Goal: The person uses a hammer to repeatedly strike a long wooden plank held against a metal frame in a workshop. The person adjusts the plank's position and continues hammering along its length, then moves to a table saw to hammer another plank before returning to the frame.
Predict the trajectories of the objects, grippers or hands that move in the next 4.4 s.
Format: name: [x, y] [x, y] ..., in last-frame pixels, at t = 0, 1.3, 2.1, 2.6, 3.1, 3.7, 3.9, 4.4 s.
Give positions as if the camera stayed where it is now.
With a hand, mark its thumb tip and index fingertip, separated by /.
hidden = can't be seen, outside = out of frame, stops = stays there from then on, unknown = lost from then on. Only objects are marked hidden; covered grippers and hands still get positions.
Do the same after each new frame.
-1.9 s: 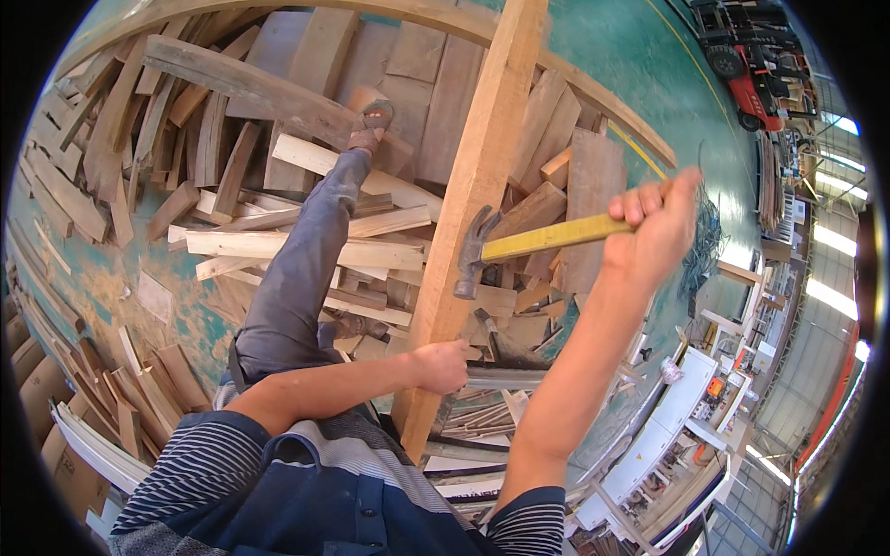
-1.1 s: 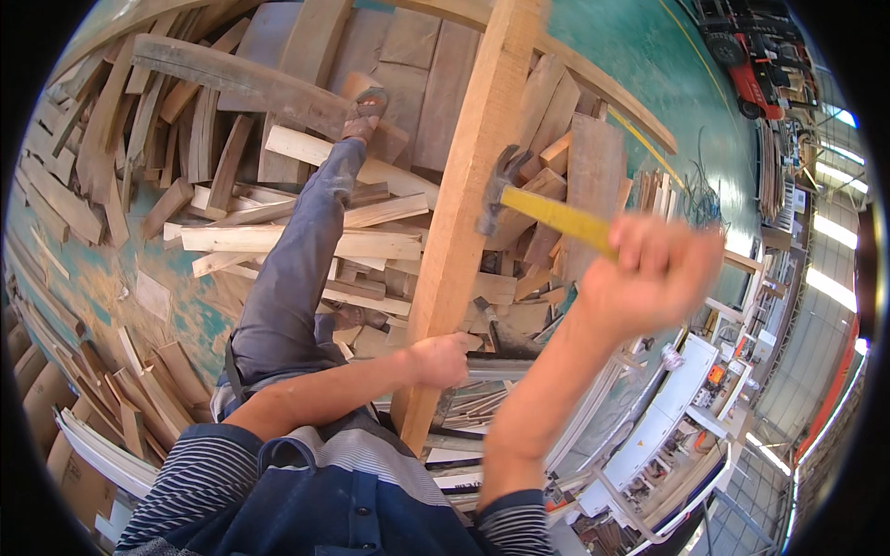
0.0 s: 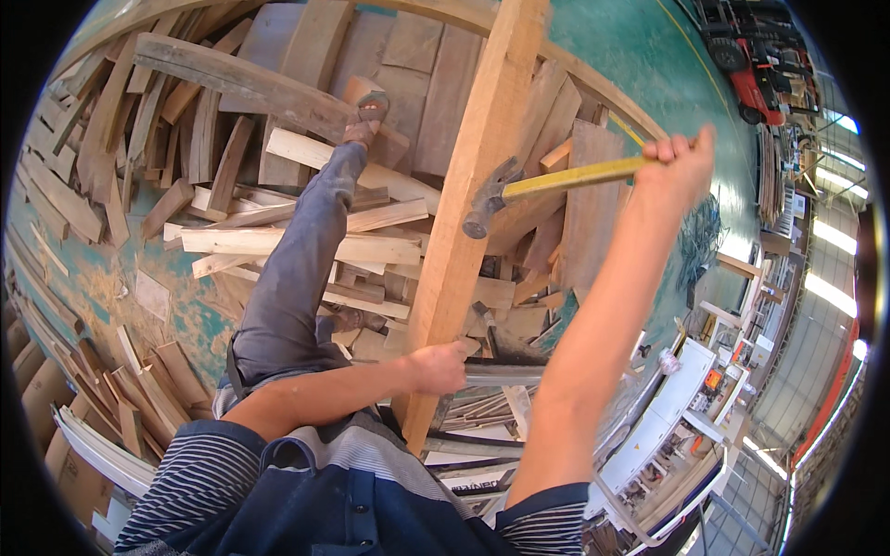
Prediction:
yellow-handled claw hammer: [559, 181] [541, 289] [572, 308] [577, 380] [517, 404] [516, 363] [526, 369] [450, 444]
long light wooden plank: [460, 222] [454, 260] [457, 257] [460, 274] [474, 246] [472, 224] [477, 233] [458, 285]
left hand: [444, 382]/[439, 378] [456, 372]/[448, 368] [458, 371]/[447, 366] [464, 371]/[462, 363] [456, 303]/[463, 310] [436, 308]/[437, 308] [447, 294]/[447, 292] [411, 325]/[441, 320]
right hand: [709, 130]/[693, 147] [670, 356]/[630, 369] [699, 348]/[670, 366] [676, 457]/[649, 457] [617, 489]/[589, 479] [597, 453]/[580, 443] [592, 423]/[568, 411] [444, 424]/[452, 419]

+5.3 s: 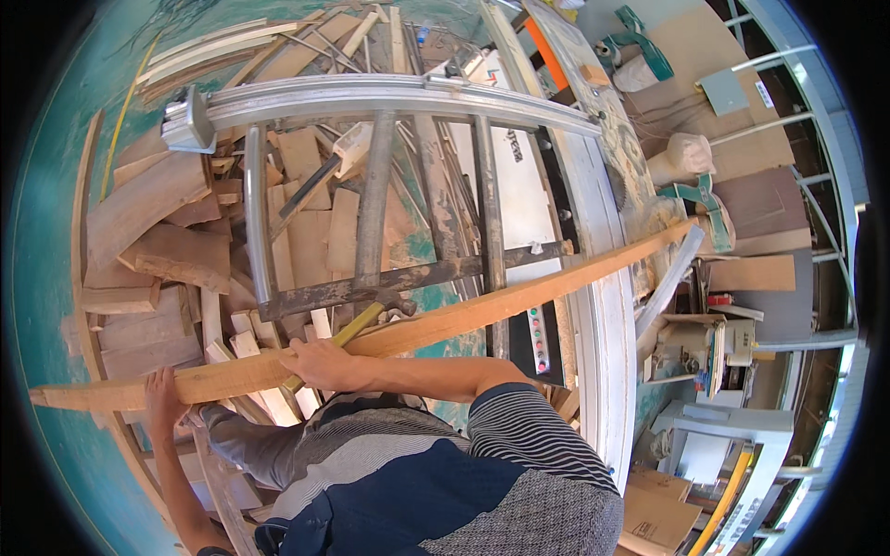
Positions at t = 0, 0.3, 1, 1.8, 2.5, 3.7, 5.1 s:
yellow-handled claw hammer: [356, 327] [366, 317] [451, 296] [470, 288] [464, 288] [463, 292] [149, 376]
long light wooden plank: [396, 338] [260, 369] [234, 372] [268, 351] [266, 357] [272, 353] [243, 356]
left hand: [182, 398]/[173, 373] [191, 391]/[184, 374] [274, 369]/[270, 361] [305, 358]/[299, 347] [219, 379]/[218, 386] [254, 372]/[246, 377] [291, 358]/[275, 346]
right hand: [296, 370]/[288, 358] [318, 371]/[297, 358] [424, 337]/[404, 327] [455, 331]/[438, 310] [447, 329]/[432, 312] [448, 332]/[437, 313] [111, 345]/[99, 335]

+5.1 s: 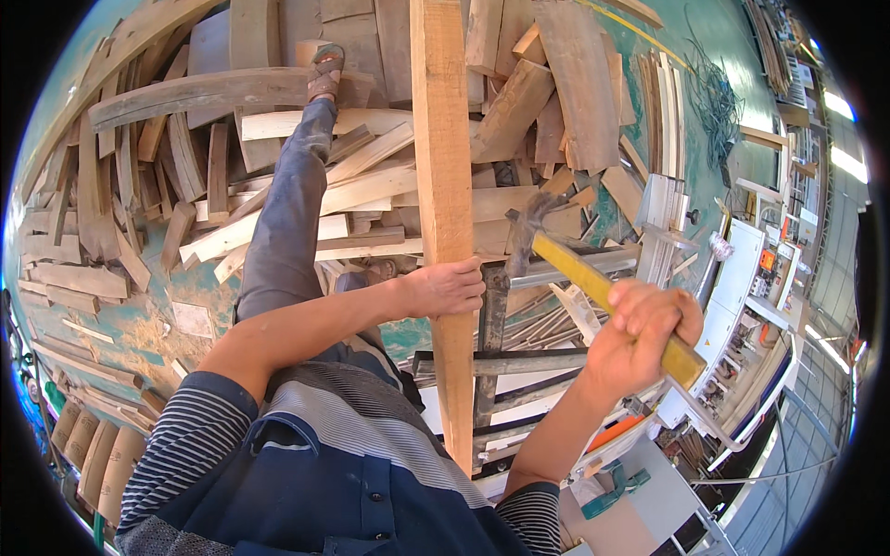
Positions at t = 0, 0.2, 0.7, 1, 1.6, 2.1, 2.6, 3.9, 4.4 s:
yellow-handled claw hammer: [577, 272] [565, 233] [532, 147] [528, 145] [560, 200] [527, 102] [502, 96] [557, 251] [593, 149]
long light wooden plank: [448, 236] [446, 234] [444, 231] [443, 231] [441, 221] [444, 214] [442, 224] [440, 219] [439, 158]
left hand: [445, 303]/[466, 296] [453, 300]/[468, 296] [451, 298]/[469, 295] [450, 297]/[471, 295] [435, 303]/[463, 295] [441, 304]/[465, 296] [437, 305]/[463, 296] [428, 299]/[462, 287] [440, 231]/[452, 224]
right hand: [667, 324]/[680, 298] [659, 261]/[664, 224] [554, 90]/[538, 59] [516, 67]/[503, 69] [555, 94]/[544, 89] outside outside [613, 181]/[610, 166] [681, 78]/[677, 65]

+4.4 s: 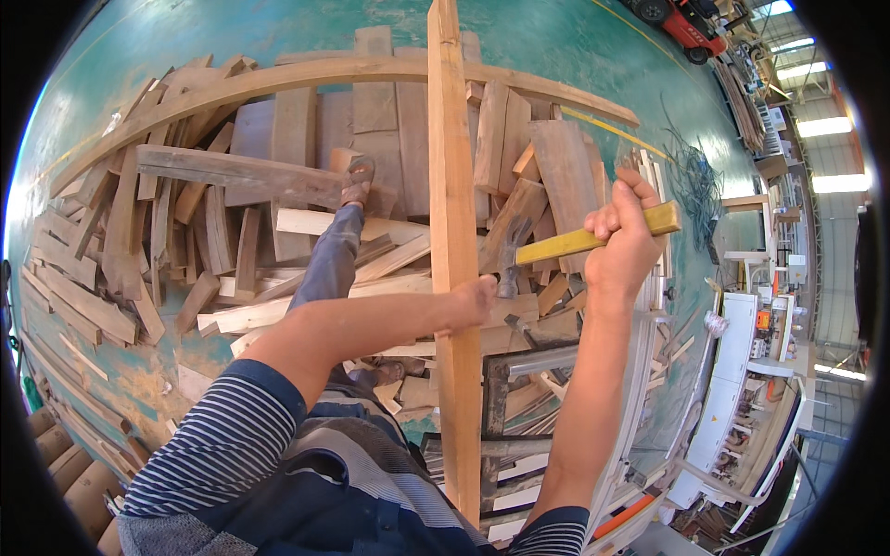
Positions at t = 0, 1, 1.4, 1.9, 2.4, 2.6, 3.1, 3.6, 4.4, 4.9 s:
yellow-handled claw hammer: [566, 245] [491, 109] [493, 118] [513, 167] [500, 176] [479, 99] [460, 88] [467, 67] [451, 67] [460, 21]
long light wooden plank: [455, 264] [451, 206] [450, 218] [446, 222] [445, 218] [445, 218] [444, 220] [445, 215] [443, 201] [443, 181]
left hand: [454, 324]/[464, 319] [458, 311]/[468, 309] [452, 313]/[469, 309] [453, 308]/[465, 306] [458, 305]/[462, 305] [461, 306]/[463, 306] [449, 307]/[460, 306] [453, 312]/[462, 309] [456, 321]/[461, 320] [459, 325]/[464, 326]
right hand: [620, 184]/[618, 175] [544, 54]/[542, 59] [537, 89]/[565, 80] [558, 204]/[564, 178] [527, 226]/[535, 209] [500, 136]/[507, 124] [488, 111]/[483, 94] [510, 69]/[518, 67] [519, 79]/[498, 109] outside

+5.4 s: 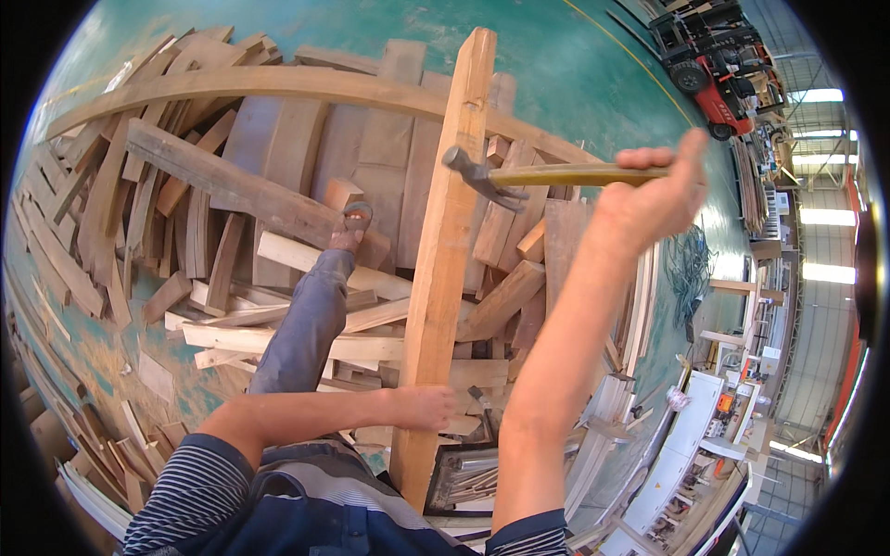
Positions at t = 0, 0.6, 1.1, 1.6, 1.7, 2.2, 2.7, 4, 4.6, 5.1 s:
yellow-handled claw hammer: [549, 175] [505, 171] [508, 142] [530, 192] [577, 211] [536, 229] [512, 178] [500, 241] [466, 264] [453, 250]
long light wooden plank: [438, 285] [445, 284] [452, 270] [443, 276] [440, 275] [433, 296] [440, 277] [434, 286] [430, 294] [429, 298]
left hand: [430, 420]/[433, 419] [434, 425]/[438, 424] [435, 433]/[437, 430] [431, 426]/[434, 425] [427, 425]/[432, 424] [423, 419]/[429, 419] [428, 425]/[434, 426] [437, 425]/[460, 416] [421, 413]/[439, 410] [422, 413]/[426, 412]
right hand: [695, 132]/[677, 146] [547, 52]/[535, 47] [545, 29]/[539, 24] [655, 168]/[659, 161] [699, 243]/[703, 236] [656, 189]/[659, 174] [608, 114]/[607, 106] [586, 300]/[576, 311] [515, 329]/[511, 319] [463, 312]/[472, 310]

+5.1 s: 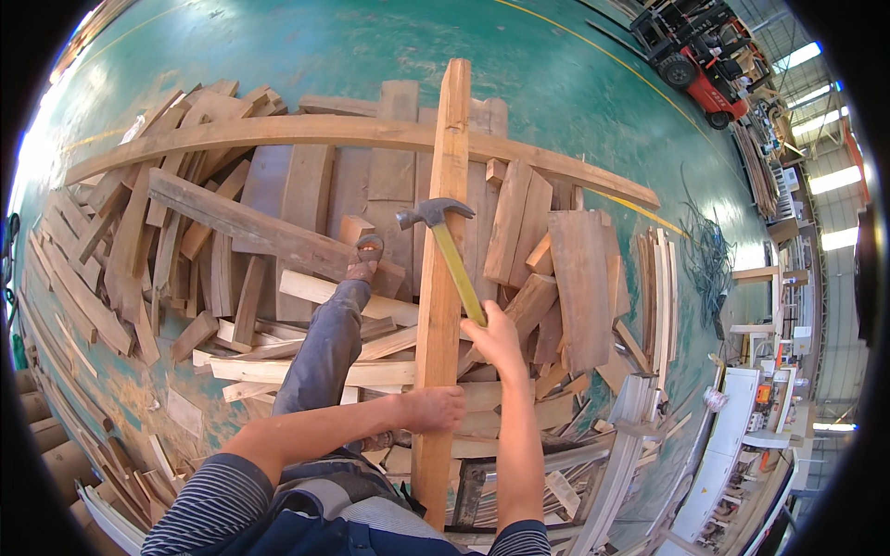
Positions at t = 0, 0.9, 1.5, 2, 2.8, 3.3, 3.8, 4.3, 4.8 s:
yellow-handled claw hammer: [455, 264] [482, 391] [497, 224] [524, 439] outside outside outside outside outside
long light wooden plank: [438, 313] [435, 353] [439, 321] [432, 357] outside outside outside outside outside
left hand: [439, 424]/[443, 422] [432, 417]/[443, 416] [433, 422]/[445, 422] [430, 413]/[444, 413] [408, 500]/[436, 501] [403, 494]/[435, 496] [408, 471]/[448, 475] outside outside
right hand: [469, 321]/[479, 320] [483, 446]/[498, 444] [499, 295]/[516, 280] [496, 483]/[498, 486] outside outside outside outside outside

